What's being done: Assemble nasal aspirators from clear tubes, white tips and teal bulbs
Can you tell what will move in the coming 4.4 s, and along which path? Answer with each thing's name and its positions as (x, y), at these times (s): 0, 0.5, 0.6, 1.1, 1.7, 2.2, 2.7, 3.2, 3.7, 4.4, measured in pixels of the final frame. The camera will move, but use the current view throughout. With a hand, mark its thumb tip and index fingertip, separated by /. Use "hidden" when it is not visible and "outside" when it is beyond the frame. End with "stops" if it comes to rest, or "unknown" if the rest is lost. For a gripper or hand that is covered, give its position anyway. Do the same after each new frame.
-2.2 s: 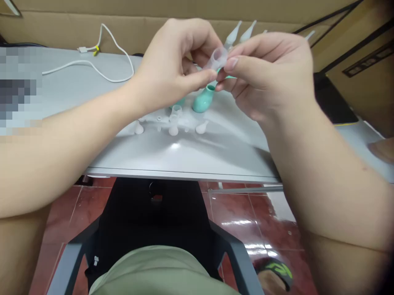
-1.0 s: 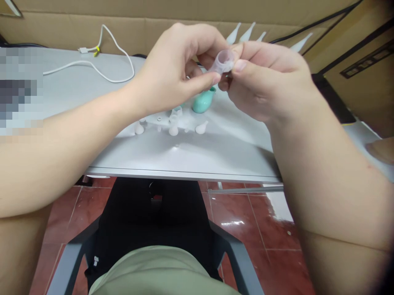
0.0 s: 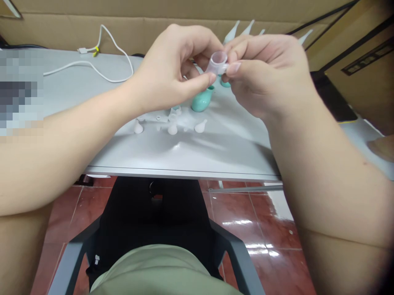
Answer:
clear plastic tube: (217, 65) (217, 66) (217, 65) (214, 59) (210, 106) (205, 113) stops
white cone tip: (200, 127) (200, 127) (200, 127) (200, 127) (200, 127) (200, 127) (199, 124) (199, 122) (230, 51) (227, 62)
left hand: (221, 84)/(221, 77) (232, 79)/(215, 77) (227, 76)/(215, 76) (240, 76)/(221, 70) (193, 109)/(214, 110) (191, 114)/(200, 115) (197, 111)/(207, 121) (189, 121)/(195, 129) (219, 46)/(221, 57) (234, 84)/(219, 74)
right hand: (211, 79)/(232, 78) (214, 79)/(232, 77) (213, 77)/(233, 76) (223, 67)/(249, 65) (217, 119)/(220, 110) (213, 120)/(217, 115) (225, 105)/(227, 100) (219, 99)/(227, 99) (259, 30)/(236, 40) (205, 83)/(224, 46)

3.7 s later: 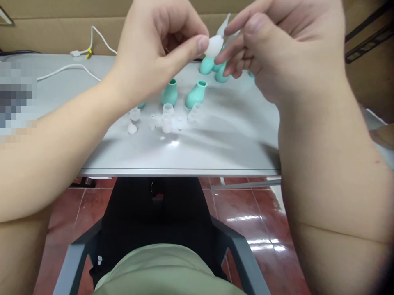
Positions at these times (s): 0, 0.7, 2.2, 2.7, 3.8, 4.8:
white cone tip: (213, 46) (209, 57) (204, 55) (204, 55) (203, 52) (199, 116)
left hand: (205, 42)/(209, 52) (222, 79)/(207, 70) (261, 73)/(194, 75) (261, 75)/(205, 76) (261, 47)/(206, 68) (186, 112)/(189, 119)
right hand: (240, 22)/(223, 34) (194, 80)/(211, 41) (195, 61)/(201, 60) (190, 64)/(213, 61) (188, 58)/(211, 59) (209, 123)/(210, 120)

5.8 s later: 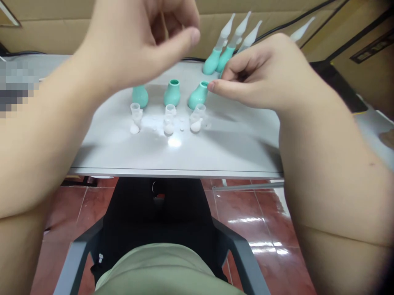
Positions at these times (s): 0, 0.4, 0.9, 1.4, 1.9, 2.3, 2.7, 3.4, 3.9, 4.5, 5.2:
white cone tip: (135, 128) (135, 128) (135, 128) (135, 126) (134, 124) (137, 125) (134, 88) (144, 70) (151, 71) (150, 70) (151, 74)
small translucent valve disc: (155, 128) (155, 128) (155, 128) hidden hidden hidden hidden (159, 66) hidden hidden hidden
left hand: (193, 22)/(194, 33) (119, 39)/(128, 49) (133, 101)/(136, 89) (138, 132)/(134, 123) (132, 124)/(132, 130) (140, 123)/(132, 126) (139, 99)/(136, 84) (157, 84)/(138, 72) (164, 89)/(142, 84) (167, 83)/(141, 81) (169, 84)/(146, 84)
right hand: (208, 89)/(236, 93) (204, 75)/(225, 85) (167, 107)/(165, 112) (152, 130)/(158, 131) (156, 128)/(161, 135) (157, 123)/(164, 135) (157, 100)/(153, 107) (139, 71)/(162, 70) (145, 69)/(157, 70) (145, 69)/(159, 74) (134, 66)/(162, 75)

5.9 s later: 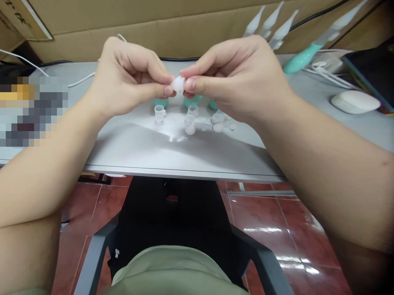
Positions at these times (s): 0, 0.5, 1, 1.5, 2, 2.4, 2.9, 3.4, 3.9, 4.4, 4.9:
white cone tip: (178, 84) (177, 88) (177, 85) (177, 71) (179, 71) (179, 75) (178, 76) (176, 80) (177, 91) stops
left hand: (188, 103)/(172, 88) (186, 105)/(172, 91) (186, 105)/(170, 83) (167, 107)/(166, 75) (176, 100)/(167, 77) (175, 110)/(168, 83) (184, 98)/(167, 81) (185, 94)/(168, 85) (188, 100)/(168, 97) (181, 99)/(168, 89) (191, 108)/(169, 91)
right hand: (174, 81)/(181, 80) (174, 91)/(180, 85) (163, 98)/(176, 85) (172, 74)/(178, 79) (188, 66)/(185, 77) (182, 74)/(186, 78) (175, 76)/(184, 82) (168, 71)/(185, 83) (179, 104)/(188, 89) (186, 109)/(193, 92) (160, 107)/(189, 94)

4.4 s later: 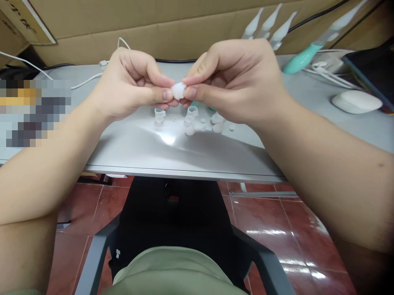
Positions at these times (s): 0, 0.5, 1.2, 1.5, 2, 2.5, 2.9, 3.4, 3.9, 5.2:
white cone tip: (178, 90) (177, 92) (156, 129) stops
clear plastic tube: (159, 116) (159, 116) (159, 116) (159, 116) (160, 115) (157, 97) (166, 91) (167, 91) (167, 92) (176, 85)
left hand: (181, 100)/(168, 90) (190, 109)/(169, 93) (156, 136)/(151, 131) (156, 126)/(154, 114) (162, 123)/(156, 116) (159, 115)/(159, 98) (172, 108)/(167, 91) (172, 111)/(170, 93) (175, 110)/(171, 92) (185, 93)/(181, 78)
right hand: (184, 110)/(192, 94) (159, 108)/(188, 96) (172, 120)/(177, 127) (174, 121)/(181, 129) (180, 120)/(179, 130) (173, 93)/(175, 95) (158, 90)/(174, 97) (159, 88)/(174, 94) (162, 99)/(175, 96) (177, 94)/(189, 87)

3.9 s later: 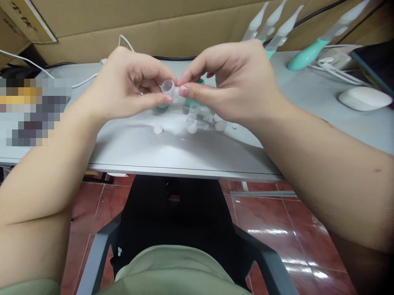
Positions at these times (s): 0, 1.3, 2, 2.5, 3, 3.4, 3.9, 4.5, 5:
clear plastic tube: (169, 89) (178, 83) (181, 81) (189, 73) (192, 63) (197, 62) (189, 66) (185, 84) (186, 88)
teal bulb: (163, 107) (163, 107) (163, 107) (163, 107) (164, 94) (162, 81) (160, 79) (159, 84) (159, 88)
left hand: (177, 108)/(173, 90) (188, 90)/(183, 75) (194, 87)/(184, 76) (168, 86)/(167, 51) (170, 105)/(164, 94) (174, 97)/(169, 82) (174, 89)/(171, 80) (174, 96)/(168, 82) (175, 102)/(168, 88)
right hand: (164, 96)/(177, 94) (179, 92)/(191, 85) (173, 93)/(193, 85) (182, 89)/(204, 72) (180, 77)/(178, 64) (173, 81)/(199, 56) (172, 86)/(186, 57) (169, 102)/(183, 84) (170, 112)/(183, 92)

